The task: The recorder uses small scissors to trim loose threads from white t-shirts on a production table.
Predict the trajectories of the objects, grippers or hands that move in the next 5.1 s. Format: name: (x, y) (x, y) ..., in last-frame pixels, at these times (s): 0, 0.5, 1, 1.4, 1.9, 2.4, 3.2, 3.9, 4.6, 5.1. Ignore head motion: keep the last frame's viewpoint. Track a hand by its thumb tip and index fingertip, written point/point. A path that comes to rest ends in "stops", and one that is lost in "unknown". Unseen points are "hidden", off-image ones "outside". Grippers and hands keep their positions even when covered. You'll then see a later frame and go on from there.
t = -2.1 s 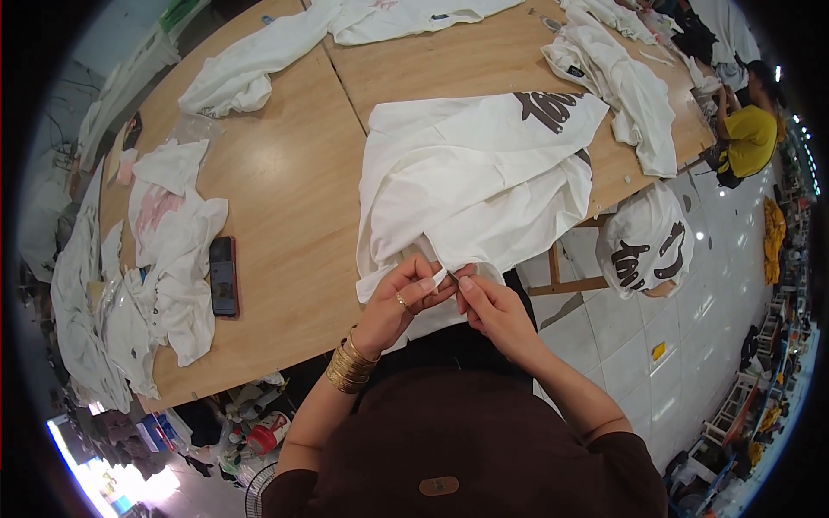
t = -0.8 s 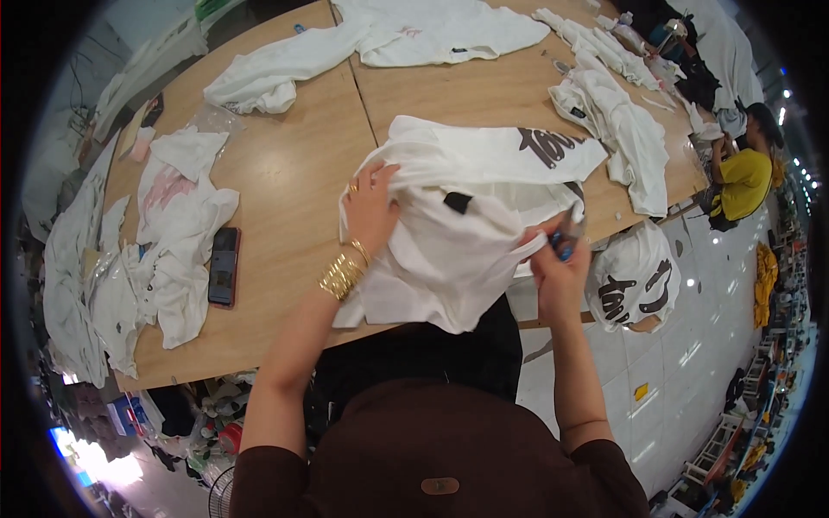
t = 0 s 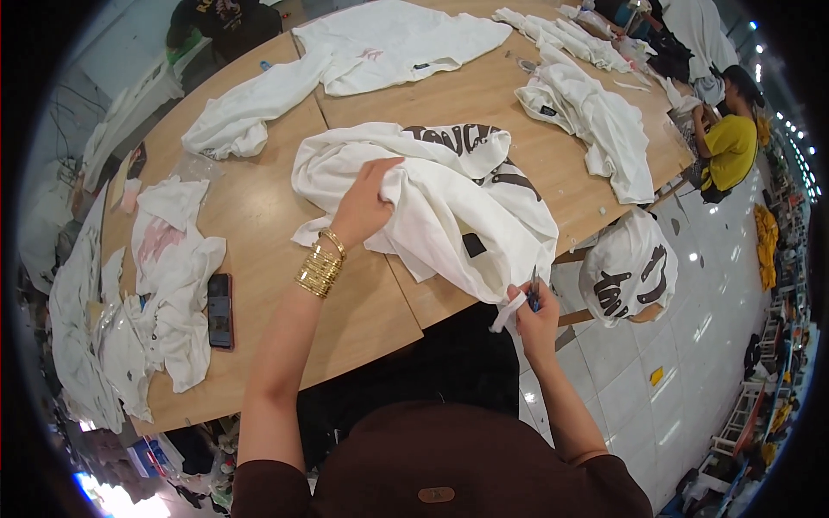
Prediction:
white t-shirt with brown lettering: (434, 205) (394, 190) (387, 213) (394, 215) (396, 210) (394, 213) (401, 212) stops
small blue-handled scissors: (532, 294) (544, 273) (414, 387) (459, 372) (445, 212) (488, 210) (452, 307) (453, 307) (470, 304) (430, 291)
left hand: (387, 202)/(393, 165) (254, 178)/(253, 169) (414, 326)/(418, 330) (416, 326)/(414, 329) (423, 333)/(420, 330) (422, 328)/(419, 334) (422, 338)/(418, 335) (420, 337)/(416, 336) (412, 333)/(416, 336) (424, 342)/(418, 336)
right hand: (512, 289)/(518, 300) (513, 270)/(515, 273) (415, 383)/(411, 372) (452, 379)/(451, 364) (438, 224)/(453, 209) (468, 216)/(478, 216) (433, 313)/(430, 320) (431, 319)/(432, 318) (447, 307)/(447, 300) (430, 301)/(435, 293)

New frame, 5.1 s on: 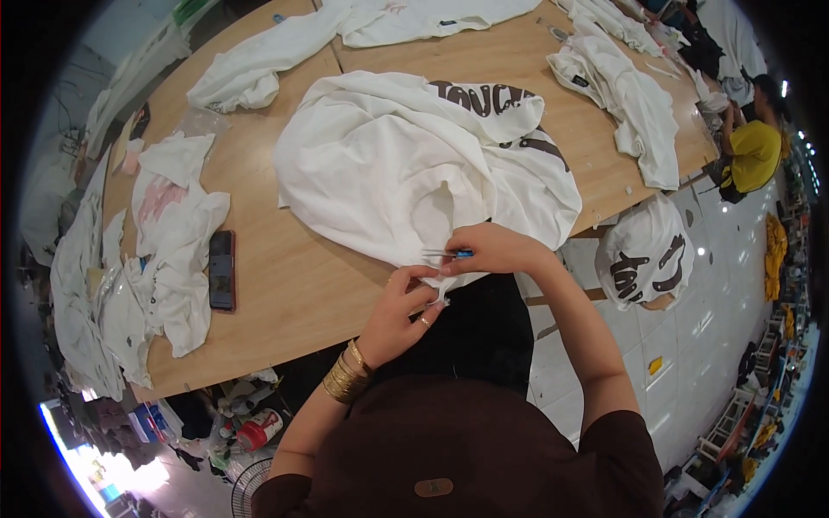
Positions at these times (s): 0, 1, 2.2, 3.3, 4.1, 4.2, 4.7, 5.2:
white t-shirt with brown lettering: (425, 168) (408, 152) (415, 167) (417, 170) (419, 170) (420, 169) (425, 165) (428, 167)
small blue-handled scissors: (449, 254) (475, 240) (506, 272) (508, 289) (506, 289) (504, 285) (491, 264) (480, 237)
left hand: (440, 308)/(434, 302) (437, 267)/(434, 251) (430, 265)/(426, 266) (430, 264)/(418, 274) (429, 272)/(427, 261) (427, 272)/(433, 252) (431, 275)/(433, 255) (437, 269)/(426, 271)
right hand: (450, 265)/(454, 256) (460, 252)/(456, 232) (478, 258)/(481, 247) (473, 274)/(484, 264) (475, 269)/(484, 263) unknown

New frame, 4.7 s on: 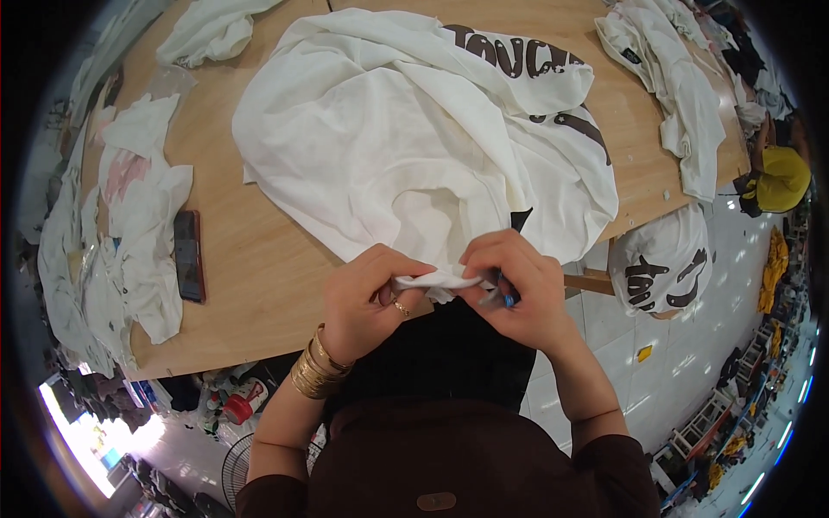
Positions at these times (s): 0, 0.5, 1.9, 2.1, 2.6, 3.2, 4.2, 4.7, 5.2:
white t-shirt with brown lettering: (422, 140) (426, 144) (440, 157) (442, 159) (447, 160) (452, 160) (456, 163) stops
small blue-handled scissors: (500, 291) (491, 254) (490, 307) (488, 308) (501, 309) (504, 305) (525, 308) (524, 306) (520, 302)
left hand: (420, 290)/(424, 267) (428, 287)/(414, 285) (444, 284)/(434, 291) (444, 284)/(440, 290) (452, 282)/(449, 286) (463, 292)/(457, 297) stops
right hand: (474, 287)/(475, 270) (460, 262)/(473, 241) (494, 317)/(509, 298) (495, 315)/(510, 302) (496, 313)/(513, 304) (490, 319)/(506, 303) (522, 316)/(542, 303) (519, 315)/(541, 302) (502, 316)/(516, 296)

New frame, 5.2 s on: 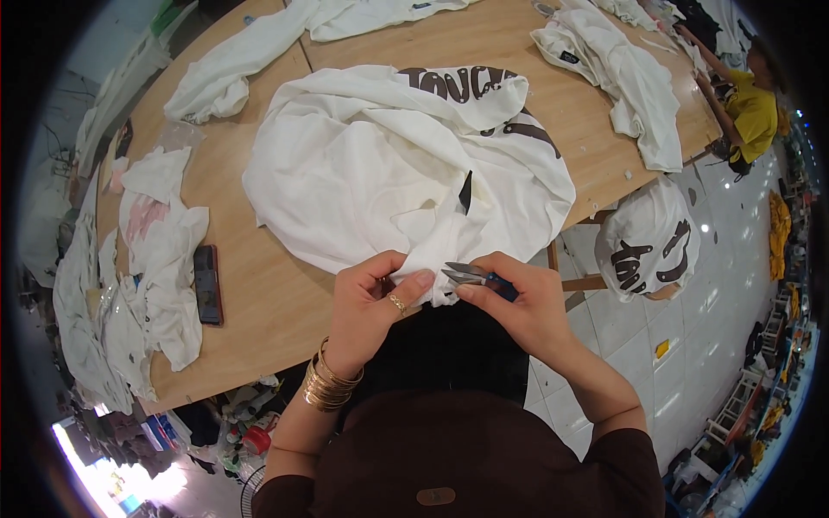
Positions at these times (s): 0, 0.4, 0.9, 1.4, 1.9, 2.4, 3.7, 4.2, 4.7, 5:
white t-shirt with brown lettering: (408, 171) (409, 172) (411, 177) (430, 167) (429, 169) (403, 180) stops
small blue-handled scissors: (479, 278) (477, 278) (475, 280) (464, 281) (488, 269) (481, 292) (486, 285) (497, 278) (499, 287) (503, 303)
left hand: (428, 274)/(423, 277) (432, 277)/(429, 275) (426, 275)/(427, 274) (418, 278)/(415, 280) (423, 279)/(416, 288) (434, 283)/(428, 292) (437, 277)/(437, 284) (442, 279)/(443, 285) (450, 285)/(444, 292) (445, 279)/(441, 283)
right hand: (465, 291)/(476, 275) (477, 285)/(490, 273) (466, 287)/(482, 275) (449, 292)/(472, 273) (462, 278)/(478, 264) (474, 296)/(486, 285) (474, 288)/(492, 283) (466, 290)/(495, 284) (464, 296)/(501, 300) (464, 310)/(507, 304)

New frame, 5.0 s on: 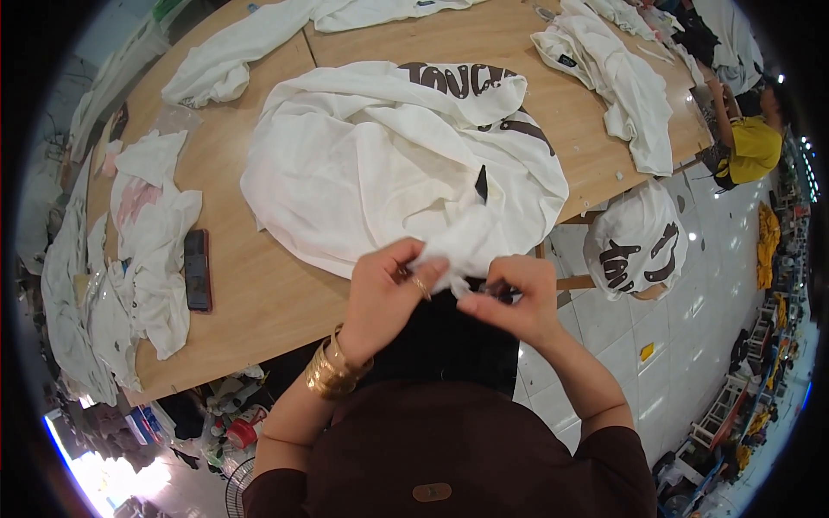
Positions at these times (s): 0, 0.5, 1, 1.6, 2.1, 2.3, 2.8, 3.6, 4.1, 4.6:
small blue-handled scissors: (497, 290) (495, 296) (508, 284) (488, 253) (519, 274) (491, 289) (483, 291) (466, 296) (480, 296) (463, 295)
left hand: (441, 265)/(436, 270) (432, 266)/(433, 269) (431, 260)/(418, 268) (454, 275)/(445, 259) (436, 256)/(423, 262) (441, 255)/(429, 264) (445, 263)/(431, 273) (456, 274)/(441, 279) stops
right hand: (459, 296)/(500, 292) (455, 295)/(479, 272) (475, 279)/(482, 285) (458, 265)/(482, 257) (490, 282)/(499, 257) (479, 301)/(490, 280) (477, 299)/(492, 289) (474, 297)/(485, 310) (471, 297)/(485, 310) (470, 293)/(483, 320)

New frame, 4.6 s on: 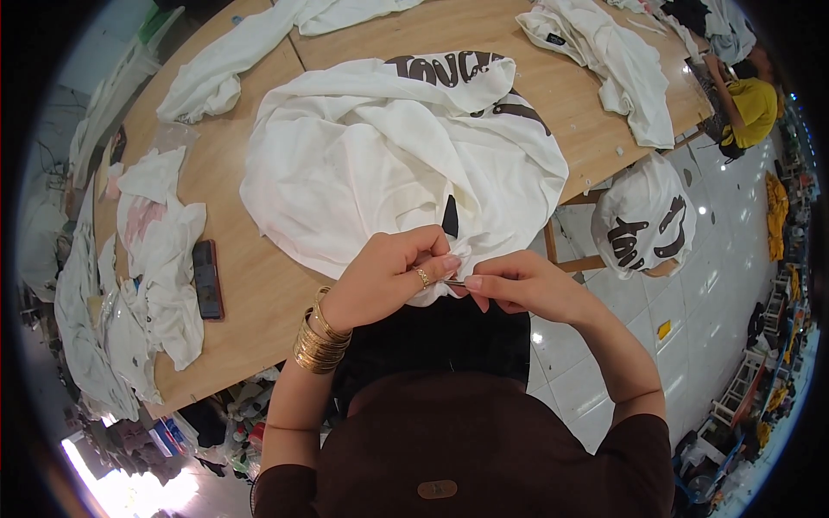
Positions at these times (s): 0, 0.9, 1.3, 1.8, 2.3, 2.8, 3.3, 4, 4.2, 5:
white t-shirt with brown lettering: (403, 166) (401, 167) (404, 164) (402, 159) (413, 157) (418, 148) (302, 73) (349, 149) (348, 150) (341, 161)
small blue-handled scissors: (464, 284) (464, 284) (490, 273) (489, 296) (459, 273) (440, 236) (219, 90) (476, 227) (493, 207) (436, 261)
left hand: (453, 262)/(437, 270) (448, 258)/(431, 268) (435, 251)/(427, 254) (412, 238)/(406, 245) (414, 291)/(408, 286) (401, 247)/(400, 241) (119, 190)/(130, 141) (414, 251)/(420, 243) (425, 250)/(428, 236) (413, 269)/(410, 265)
right hand: (470, 281)/(487, 308) (470, 285)/(490, 308) (457, 284)/(468, 263) (480, 278)/(469, 266) (437, 278)/(441, 268) (422, 251)/(426, 237) (194, 152)/(207, 78) (458, 231)/(461, 220) (463, 224)/(466, 222) (456, 263)/(445, 296)

